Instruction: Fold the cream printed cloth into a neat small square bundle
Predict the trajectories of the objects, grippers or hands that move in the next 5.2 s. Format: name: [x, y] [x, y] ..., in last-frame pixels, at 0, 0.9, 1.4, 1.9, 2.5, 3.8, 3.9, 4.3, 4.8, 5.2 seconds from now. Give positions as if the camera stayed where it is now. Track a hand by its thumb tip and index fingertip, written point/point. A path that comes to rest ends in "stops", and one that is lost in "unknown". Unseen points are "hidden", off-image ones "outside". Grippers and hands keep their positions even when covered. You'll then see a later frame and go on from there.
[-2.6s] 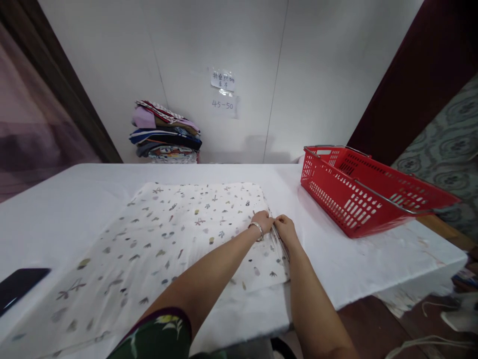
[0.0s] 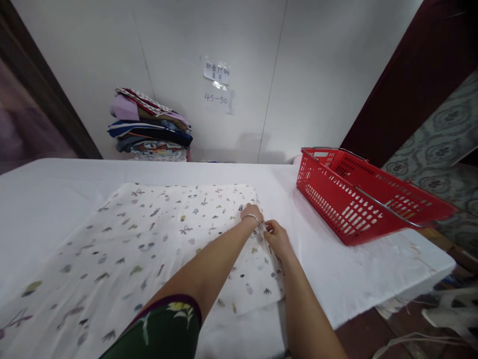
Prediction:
cream printed cloth: [166, 245] [166, 246] [166, 245] [167, 246] [168, 246] [167, 246] [168, 246] [169, 244] [175, 242] [173, 244]

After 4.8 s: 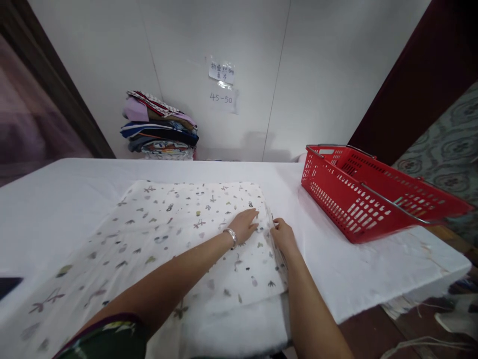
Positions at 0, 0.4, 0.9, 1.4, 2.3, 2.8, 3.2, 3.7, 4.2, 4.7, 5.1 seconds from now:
left hand: [256, 224]/[259, 213] [254, 237]/[253, 224] [198, 278]/[201, 256] [198, 278]/[202, 257] [196, 278]/[201, 259] [196, 278]/[201, 259] [196, 277]/[201, 258] [194, 276]/[199, 260] [202, 313]/[209, 288] [194, 305]/[201, 292] [183, 304]/[202, 286]
right hand: [275, 231]/[272, 223] [273, 229]/[273, 223] [272, 222]/[274, 221] [274, 221]/[273, 222] [277, 234]/[279, 240] [281, 246]/[281, 249] [288, 267]/[290, 274] [292, 276]/[294, 282] [296, 265]/[297, 270] [291, 273]/[291, 278] [288, 277]/[292, 283]

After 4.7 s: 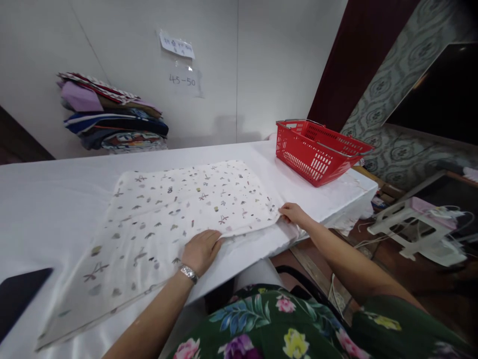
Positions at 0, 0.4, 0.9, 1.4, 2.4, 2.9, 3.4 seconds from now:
cream printed cloth: [184, 210] [186, 209] [188, 210] [190, 210] [203, 209] [203, 212] [201, 214]
left hand: [221, 241]/[222, 236] [212, 245]/[221, 233] [209, 248]/[221, 235] [206, 249]/[220, 235] [24, 355]/[43, 319] outside/[55, 335] [43, 334]/[66, 298]

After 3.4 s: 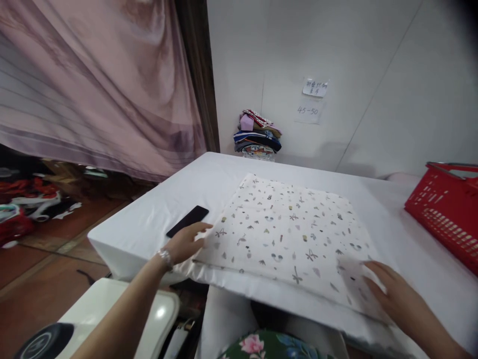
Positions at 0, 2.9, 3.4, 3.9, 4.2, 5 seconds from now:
cream printed cloth: [289, 224] [286, 205] [286, 207] [285, 206] [285, 206] [281, 225]
left hand: [206, 240]/[214, 229] [247, 175]/[249, 176] [247, 178]/[246, 178] [259, 184]/[256, 178] [260, 178]/[256, 173] [256, 186]/[251, 181]

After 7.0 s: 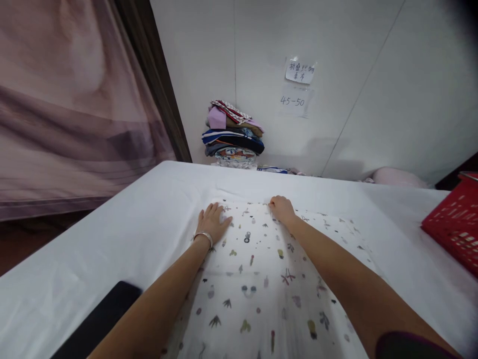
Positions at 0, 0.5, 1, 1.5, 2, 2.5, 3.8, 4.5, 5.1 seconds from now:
right hand: [271, 204]/[271, 207] [261, 202]/[262, 205] [255, 203]/[256, 205] [242, 214]/[245, 203] [272, 223]/[274, 210] [296, 222]/[297, 211] [342, 220]/[343, 216] [347, 218]/[347, 215] [280, 223]/[283, 211]

